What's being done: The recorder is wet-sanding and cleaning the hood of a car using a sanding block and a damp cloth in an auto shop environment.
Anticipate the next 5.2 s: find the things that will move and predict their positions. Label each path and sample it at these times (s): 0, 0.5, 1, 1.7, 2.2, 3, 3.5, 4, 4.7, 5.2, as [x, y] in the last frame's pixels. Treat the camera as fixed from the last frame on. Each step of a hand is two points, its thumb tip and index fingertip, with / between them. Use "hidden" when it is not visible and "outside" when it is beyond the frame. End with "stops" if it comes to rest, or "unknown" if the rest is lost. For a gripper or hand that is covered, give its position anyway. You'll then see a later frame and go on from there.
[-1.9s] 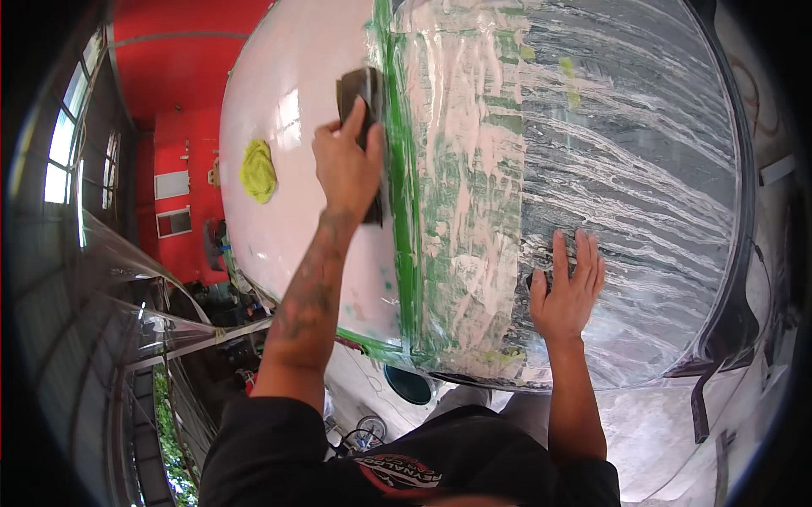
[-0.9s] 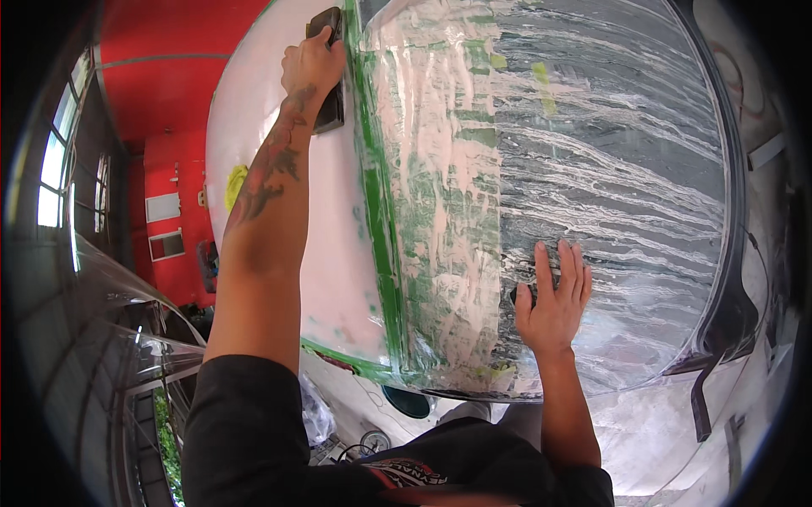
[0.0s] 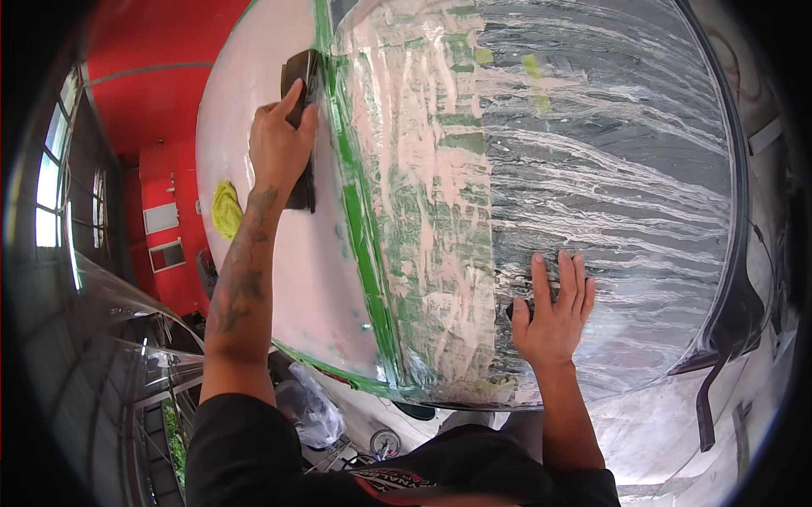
dark sanding block with sandpaper: [299, 128] [263, 118] [295, 161] [260, 160] [326, 260] [325, 271] [282, 189] [283, 111] [300, 238] [252, 280]
left hand: [307, 99]/[292, 74] [282, 95]/[266, 80] [302, 141]/[280, 121] [278, 143]/[265, 123] [337, 239]/[316, 211] [342, 251]/[320, 222] [294, 171]/[279, 145] [291, 88]/[278, 75] [310, 219]/[291, 189] [237, 275]/[230, 275]
right hand: [521, 296]/[533, 258] [514, 295]/[527, 254] [521, 291]/[534, 250] [520, 286]/[534, 245] [527, 285]/[541, 245] stops

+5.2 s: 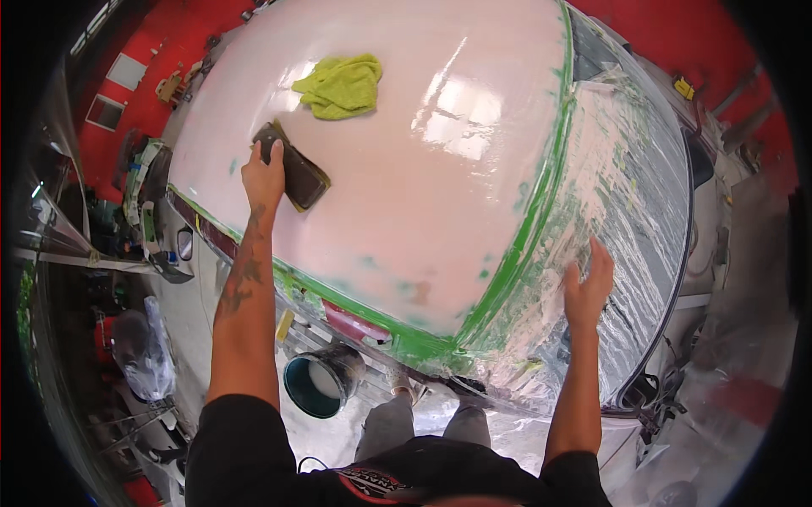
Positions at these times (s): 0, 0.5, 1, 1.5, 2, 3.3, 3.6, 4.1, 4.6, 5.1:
yellow-green cloth: [340, 86] [344, 75] [542, 43] [512, 161] [460, 258] [323, 143] stops
left hand: [272, 150]/[253, 145] [312, 237]/[286, 208] [316, 235]/[289, 206] [332, 224]/[303, 195] [337, 218]/[311, 194] [324, 207]/[306, 185] [318, 207]/[302, 187] [338, 247]/[321, 213] [502, 249]/[500, 195] [554, 103]/[532, 65]
right hand: [564, 262]/[583, 235] [332, 93]/[323, 74] [537, 57]/[536, 36] [506, 196]/[500, 165] [448, 301]/[439, 268] [530, 376]/[535, 396] [528, 365]/[519, 387] [519, 373]/[511, 392] [517, 372]/[502, 396] [477, 374]/[496, 407]

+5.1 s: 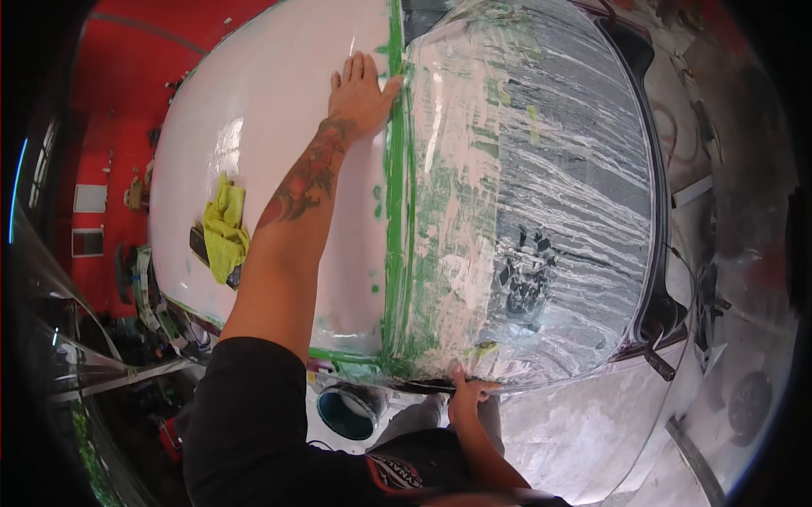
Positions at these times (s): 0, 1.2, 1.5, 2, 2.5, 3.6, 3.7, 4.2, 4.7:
dark sanding block with sandpaper: [213, 255] [213, 255] [213, 255] [213, 255] [213, 255] [213, 255] [213, 255] [214, 257] [210, 234]
left hand: [399, 80]/[365, 55] [324, 191]/[280, 168] [333, 114]/[286, 113] [393, 175]/[344, 147] [308, 155]/[270, 144] [343, 183]/[352, 131] [330, 193]/[337, 142] [199, 239]/[190, 236] [197, 212]/[180, 215]
right hand: [457, 364]/[497, 387] [460, 360]/[501, 388] [457, 363]/[500, 388] [462, 356]/[501, 384] [464, 357]/[503, 383] [473, 365]/[508, 384] [476, 364]/[509, 383] [484, 354]/[488, 358] [481, 354]/[481, 356]

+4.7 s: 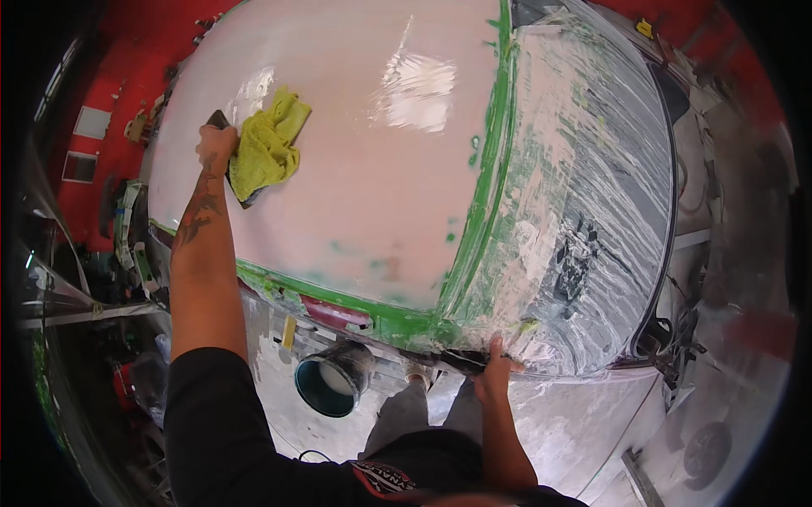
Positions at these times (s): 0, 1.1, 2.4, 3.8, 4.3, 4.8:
dark sanding block with sandpaper: [232, 158] [252, 399] [446, 151] [488, 183] [486, 124] [488, 167]
yellow-green cloth: [269, 144] [274, 136] [327, 82] stops
left hand: [226, 131]/[204, 131] [233, 395]/[246, 384] [409, 169]/[436, 130] [436, 158]/[434, 119] [445, 98]/[442, 68] [437, 153]/[433, 115]
right hand: [496, 340]/[490, 344] [251, 196]/[243, 153] [587, 206]/[610, 192] [584, 212]/[602, 197] stops

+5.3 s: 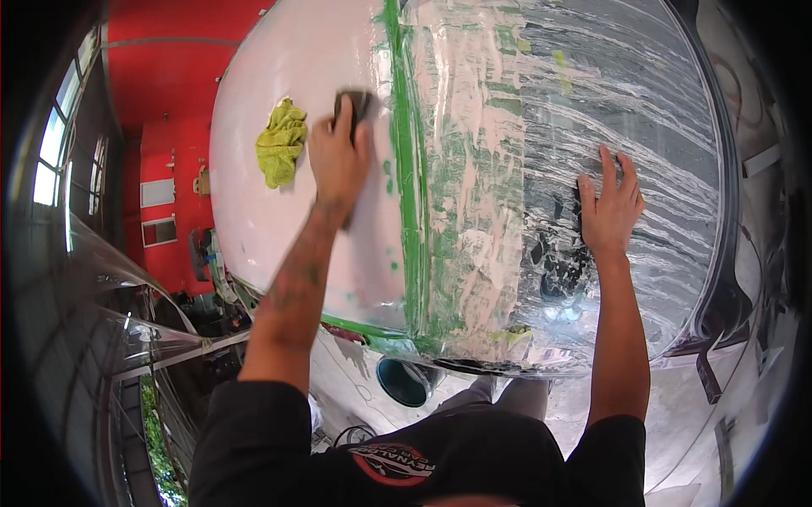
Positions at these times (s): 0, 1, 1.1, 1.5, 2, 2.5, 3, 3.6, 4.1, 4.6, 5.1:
dark sanding block with sandpaper: [349, 157] [324, 77] [334, 115] [320, 62] [327, 56] [331, 54] [367, 248] [340, 219] [342, 244] [338, 232] [347, 222]
left hand: [359, 131]/[341, 104] [339, 92]/[342, 58] [346, 125]/[350, 90] [340, 69]/[343, 39] [349, 51]/[345, 25] [355, 19]/[342, 7] [375, 229]/[359, 194] [359, 217]/[358, 180] [353, 252]/[366, 223] [353, 236]/[359, 201] [362, 219]/[364, 180]

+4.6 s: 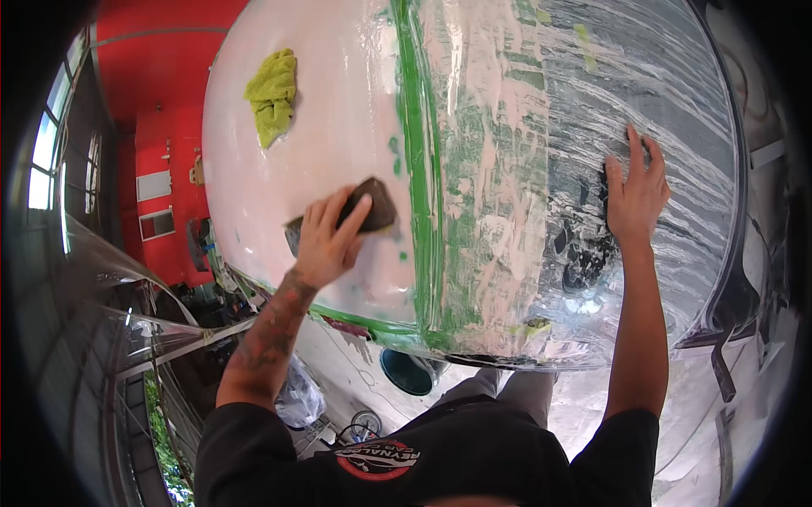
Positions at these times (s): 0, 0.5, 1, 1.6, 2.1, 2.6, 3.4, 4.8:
dark sanding block with sandpaper: [340, 218] [350, 206] [352, 149] [344, 84] [346, 243] [344, 191] [322, 42] [346, 202]
left hand: [356, 222]/[363, 184] [366, 203]/[368, 159] [370, 115]/[363, 75] [361, 40]/[353, 10] [359, 241]/[367, 206] [355, 190]/[367, 149] [346, 2]/outside [358, 195]/[372, 158]

